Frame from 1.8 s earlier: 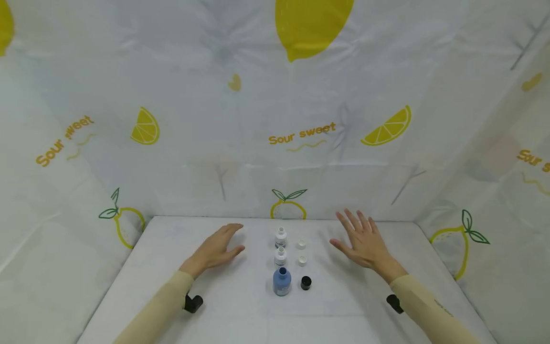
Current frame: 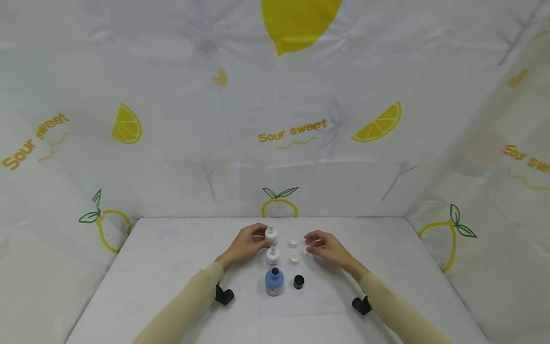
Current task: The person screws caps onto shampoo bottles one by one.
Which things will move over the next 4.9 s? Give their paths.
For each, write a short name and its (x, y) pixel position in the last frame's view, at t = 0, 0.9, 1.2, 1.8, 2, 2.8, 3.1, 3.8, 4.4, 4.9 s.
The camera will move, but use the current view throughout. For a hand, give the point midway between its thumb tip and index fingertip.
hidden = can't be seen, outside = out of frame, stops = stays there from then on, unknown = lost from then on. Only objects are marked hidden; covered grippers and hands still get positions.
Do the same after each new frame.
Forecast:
white bottle cap: (293, 243) (294, 240) (292, 232) (281, 228) (278, 229) stops
right hand: (313, 245) (300, 243) (298, 235) (286, 231) (284, 231) (283, 228) (282, 228) stops

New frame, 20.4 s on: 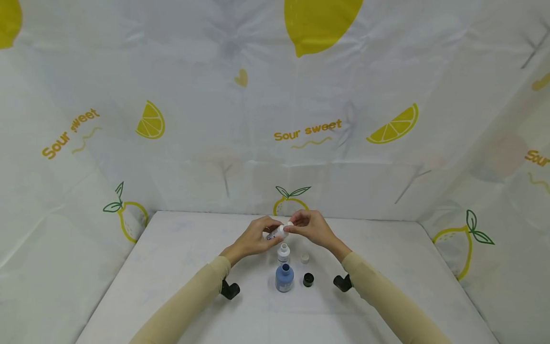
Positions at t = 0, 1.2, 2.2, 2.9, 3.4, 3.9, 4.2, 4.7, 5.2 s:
left hand: (290, 234) (289, 236) (290, 235) (290, 235) (291, 235) (291, 237) (291, 236) (280, 242) (287, 256)
right hand: (294, 229) (293, 229) (295, 229) (296, 227) (305, 229) (310, 233) (311, 235) (313, 242) (314, 254)

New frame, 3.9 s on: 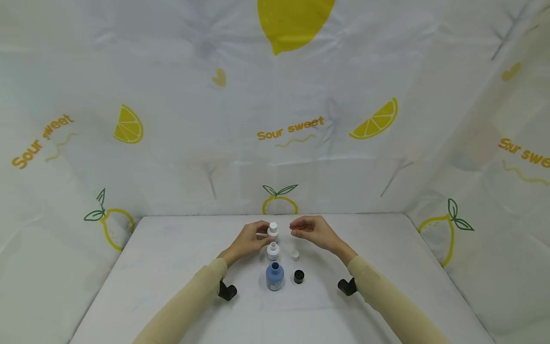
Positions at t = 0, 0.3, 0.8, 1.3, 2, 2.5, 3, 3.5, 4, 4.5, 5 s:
white bottle cap: (295, 254) (295, 254) (295, 254) (295, 254) (295, 254) (295, 254) (294, 251) (290, 239) (283, 240) stops
left hand: (280, 235) (280, 235) (269, 241) (276, 255) stops
right hand: (298, 231) (299, 233) (302, 239) (303, 251) (302, 254) (300, 255) (300, 253) (295, 243) (289, 243) stops

